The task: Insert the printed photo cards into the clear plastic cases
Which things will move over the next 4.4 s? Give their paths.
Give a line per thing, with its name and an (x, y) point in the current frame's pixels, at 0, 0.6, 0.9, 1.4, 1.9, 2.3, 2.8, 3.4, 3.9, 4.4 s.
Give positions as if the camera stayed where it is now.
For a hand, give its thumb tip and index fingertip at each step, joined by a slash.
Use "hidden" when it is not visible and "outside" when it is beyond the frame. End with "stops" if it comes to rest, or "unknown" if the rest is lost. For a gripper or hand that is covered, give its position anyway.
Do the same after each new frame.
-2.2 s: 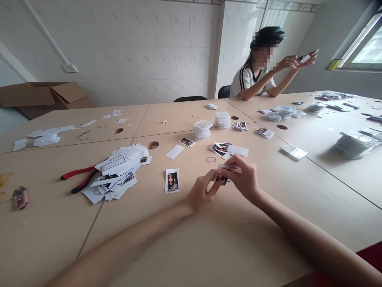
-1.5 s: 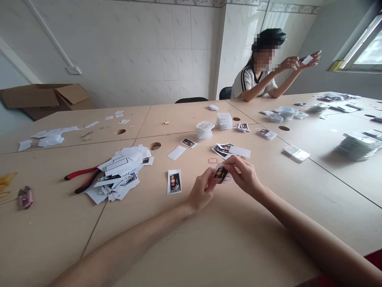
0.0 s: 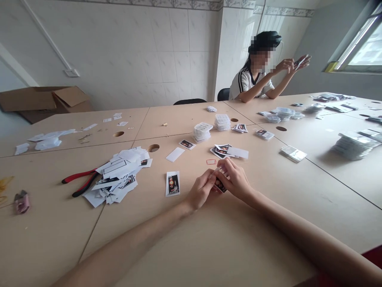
clear plastic case with photo label: (220, 184) (221, 184) (218, 183) (219, 181) (212, 171) (210, 169) (212, 172) stops
left hand: (217, 175)/(221, 183) (218, 175)/(223, 175) (213, 172)/(221, 175) (217, 174)/(219, 180) (218, 176)/(214, 168) (211, 169)/(212, 165) (212, 170)/(215, 167) stops
right hand: (219, 171)/(216, 167) (218, 171)/(214, 167) (215, 177)/(212, 164) (218, 173)/(211, 164) (214, 175)/(214, 159) (214, 178)/(214, 156) (219, 171)/(213, 158) (219, 171)/(216, 153) (220, 170)/(215, 154) (221, 169)/(215, 155)

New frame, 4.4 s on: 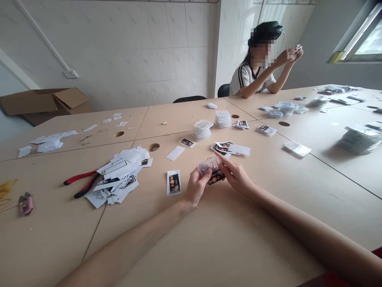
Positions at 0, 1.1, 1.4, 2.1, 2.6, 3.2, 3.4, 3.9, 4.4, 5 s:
clear plastic case with photo label: (211, 170) (215, 175) (215, 176) (205, 166) (211, 171) (215, 171) (215, 171) (208, 166) (217, 166) (259, 157)
left hand: (213, 168)/(216, 164) (226, 183)/(227, 177) (226, 182)/(228, 180) (213, 168)/(215, 166) (216, 172)/(216, 164) (218, 173)/(220, 163) (219, 175)/(221, 164) (209, 166)/(215, 163) (214, 170)/(220, 167) (217, 176)/(221, 175)
right hand: (222, 166)/(215, 153) (220, 168)/(220, 156) (223, 168)/(215, 161) (219, 168)/(213, 159) (219, 165)/(216, 158) (224, 159)/(216, 163) (224, 160)/(218, 167) (211, 178)/(213, 155) (217, 178)/(211, 156) unknown

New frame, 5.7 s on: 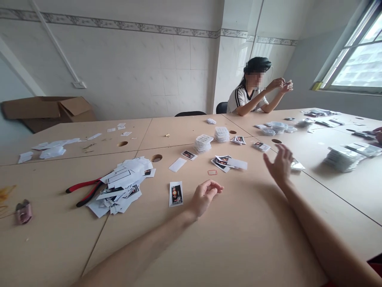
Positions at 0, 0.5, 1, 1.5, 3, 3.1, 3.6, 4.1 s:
clear plastic case with pale contents: (204, 139) (201, 141) (215, 149) (221, 165) (210, 179) (210, 179) (207, 178) (211, 175)
left hand: (218, 190)/(222, 189) (214, 190)/(217, 191) (212, 186)/(213, 184) (213, 182)/(215, 184) (202, 176)/(205, 174) (201, 176)/(204, 175) (200, 177)/(199, 173) (203, 177)/(200, 173)
right hand: (265, 154)/(275, 144) (203, 138)/(204, 134) (224, 147)/(209, 151) (232, 162)/(212, 168) (222, 172)/(216, 172) (221, 173)/(217, 177) (214, 184)/(215, 188) (219, 174)/(215, 167)

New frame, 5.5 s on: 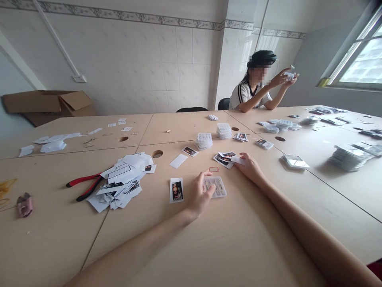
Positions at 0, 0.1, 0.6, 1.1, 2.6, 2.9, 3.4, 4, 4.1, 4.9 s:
left hand: (213, 185)/(214, 176) (213, 185)/(214, 176) (213, 185)/(214, 179) (213, 186)/(215, 180) (211, 185)/(215, 182) stops
right hand: (236, 162)/(239, 155) (236, 162)/(238, 155) (232, 164)/(233, 157) (225, 169)/(222, 162) (238, 163)/(231, 160) (230, 167)/(225, 162) (228, 167)/(225, 162) (228, 171)/(225, 162) (227, 172)/(225, 163) (229, 167)/(225, 164)

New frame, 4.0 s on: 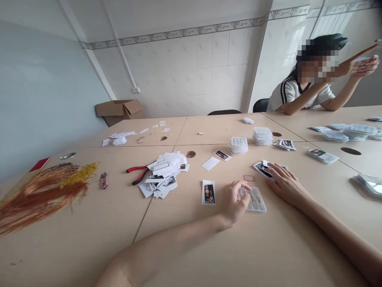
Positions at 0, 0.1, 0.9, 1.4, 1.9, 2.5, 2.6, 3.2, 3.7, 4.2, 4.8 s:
printed photo card: hidden hidden hidden hidden hidden (285, 138) (285, 138) (285, 140) (271, 156) (251, 185) (257, 186)
left hand: (247, 195)/(252, 192) (247, 195)/(253, 192) (248, 191)/(253, 189) (248, 191)/(253, 188) (248, 190)/(254, 188) (246, 189)/(250, 187) (245, 189)/(250, 187) (245, 188)/(249, 187) (247, 181)/(245, 175) (243, 181)/(237, 173) (261, 191)/(258, 193)
right hand: (267, 179)/(264, 168) (267, 179)/(263, 168) (269, 174)/(264, 169) (270, 174)/(265, 171) (268, 176)/(263, 168) (293, 144)/(293, 136) (291, 145)/(291, 136) (289, 144)/(287, 140) (282, 165)/(272, 160) (267, 188)/(262, 177) (266, 191)/(260, 180)

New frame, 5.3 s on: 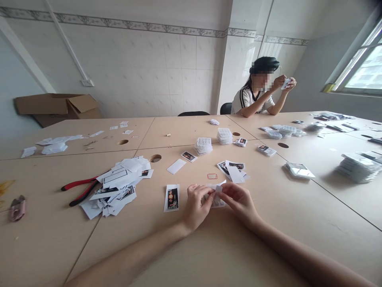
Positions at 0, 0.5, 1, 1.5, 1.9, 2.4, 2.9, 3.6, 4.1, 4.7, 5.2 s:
left hand: (216, 195)/(220, 195) (214, 197)/(218, 203) (215, 195)/(217, 201) (216, 195)/(217, 202) (215, 195)/(215, 204) (218, 196)/(217, 204) (216, 198)/(218, 206) (217, 202)/(217, 212) (216, 203)/(218, 212) (216, 204)/(218, 210) (216, 204)/(216, 209)

